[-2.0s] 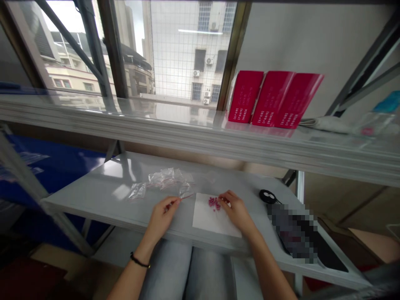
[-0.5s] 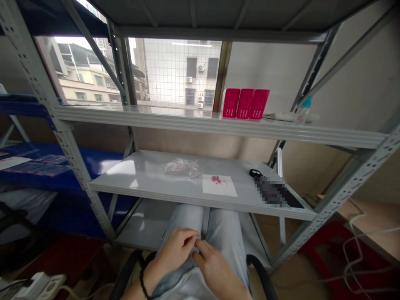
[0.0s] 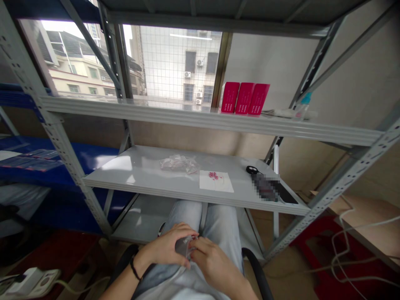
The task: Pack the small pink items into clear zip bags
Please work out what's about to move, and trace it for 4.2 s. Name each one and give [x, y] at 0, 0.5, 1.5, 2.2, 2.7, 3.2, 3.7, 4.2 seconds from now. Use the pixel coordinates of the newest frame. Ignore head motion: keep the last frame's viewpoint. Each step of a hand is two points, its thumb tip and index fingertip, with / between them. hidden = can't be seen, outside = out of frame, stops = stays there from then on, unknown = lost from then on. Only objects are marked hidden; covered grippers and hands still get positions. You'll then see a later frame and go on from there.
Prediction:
clear zip bag: [184, 247] [184, 245] [197, 177] stops
small pink beads: hidden hidden [211, 174] [206, 167] hidden hidden hidden hidden
left hand: [191, 272]/[200, 237] [190, 269]/[198, 237] [203, 176]/[202, 170] [203, 177]/[202, 170] [203, 176]/[202, 170] [203, 176]/[202, 170] [203, 177]/[202, 170] [200, 173]/[202, 169]
right hand: [192, 259]/[191, 264] [192, 261]/[191, 265] [214, 178]/[212, 180] [208, 166]/[204, 168] [221, 175]/[218, 176] [218, 175]/[216, 176] [214, 169]/[212, 170] [207, 165]/[203, 166]

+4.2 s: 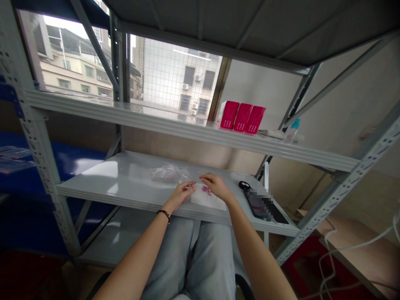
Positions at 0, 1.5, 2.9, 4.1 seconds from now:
clear zip bag: [190, 192] [192, 197] [190, 207] [181, 198]
small pink beads: hidden [192, 206] [189, 218] [179, 207]
left hand: [195, 188]/[197, 183] [189, 185]/[190, 188] [192, 195]/[192, 197] [180, 187]/[179, 193]
right hand: [203, 179]/[198, 179] [199, 189]/[199, 195] [193, 196]/[193, 199] [189, 189]/[188, 193]

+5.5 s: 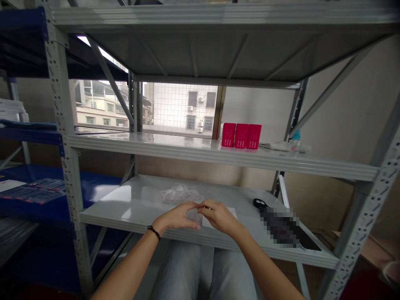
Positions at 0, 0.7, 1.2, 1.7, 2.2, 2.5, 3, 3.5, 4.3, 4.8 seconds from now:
clear zip bag: [194, 216] [194, 217] [195, 220] [194, 223] [194, 222] [194, 223] [191, 217] [189, 209] stops
small pink beads: hidden hidden hidden hidden hidden hidden hidden [220, 211] [192, 205] hidden
left hand: [199, 230]/[205, 208] [202, 233]/[205, 210] [201, 237]/[204, 213] [199, 240]/[204, 212] [200, 235]/[203, 208] [201, 238]/[204, 210] [198, 223]/[198, 207] [194, 207]/[194, 199] [198, 213]/[197, 204] [193, 207]/[194, 201]
right hand: [203, 213]/[195, 214] [212, 230]/[197, 224] [211, 238]/[196, 230] [214, 242]/[196, 232] [211, 238]/[196, 231] [214, 239]/[197, 233] [218, 217]/[209, 211] [224, 214]/[221, 215] [194, 204]/[192, 205] [225, 211]/[222, 211]

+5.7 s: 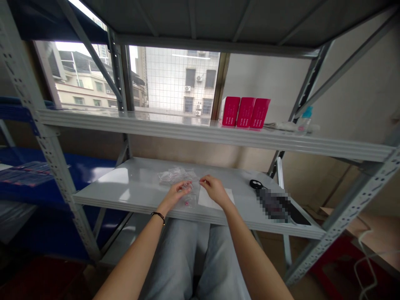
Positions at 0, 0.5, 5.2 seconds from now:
clear zip bag: [187, 194] [186, 200] [177, 199]
left hand: [190, 189]/[192, 184] [184, 190]/[190, 190] [189, 207]/[188, 195]
right hand: [202, 183]/[200, 184] [192, 195]/[185, 192] [216, 255]/[221, 272]

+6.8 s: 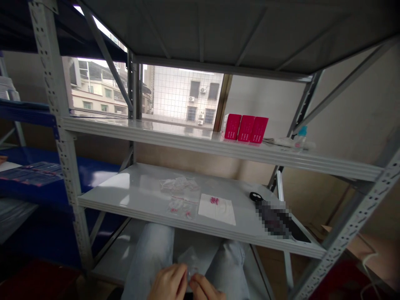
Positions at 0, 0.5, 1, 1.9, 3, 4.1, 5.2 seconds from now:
clear zip bag: [189, 263] [192, 278] [185, 291] [190, 202] stops
left hand: [185, 272]/[189, 277] [188, 279]/[190, 284] outside/[199, 288] [194, 195]/[195, 190] [198, 198]/[199, 192] stops

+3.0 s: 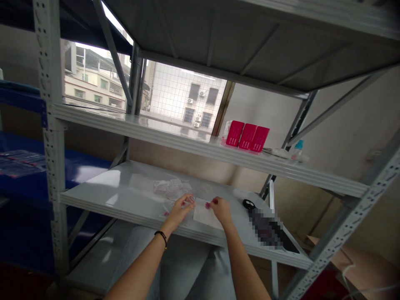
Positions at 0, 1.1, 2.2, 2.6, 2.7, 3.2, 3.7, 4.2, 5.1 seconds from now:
clear zip bag: [188, 208] [187, 210] [187, 210] [188, 210] [188, 210] [188, 208] [179, 274] [175, 282] [177, 291]
small pink beads: [209, 204] [207, 205] [207, 204] [193, 195] [192, 199] [184, 220] [173, 293] [167, 299] outside
left hand: [195, 203]/[195, 197] [194, 202]/[194, 198] [194, 202]/[194, 198] [195, 204]/[195, 197] [195, 202]/[195, 197] [189, 191]/[194, 191] [179, 248]/[188, 252] [178, 262]/[180, 264] [181, 270]/[180, 279]
right hand: [213, 202]/[210, 204] [209, 206]/[206, 208] [210, 201]/[207, 203] [196, 195]/[193, 195] [200, 195]/[196, 195] [216, 210]/[212, 206] [193, 257]/[189, 261] [187, 270]/[187, 274] [186, 273]/[187, 280]

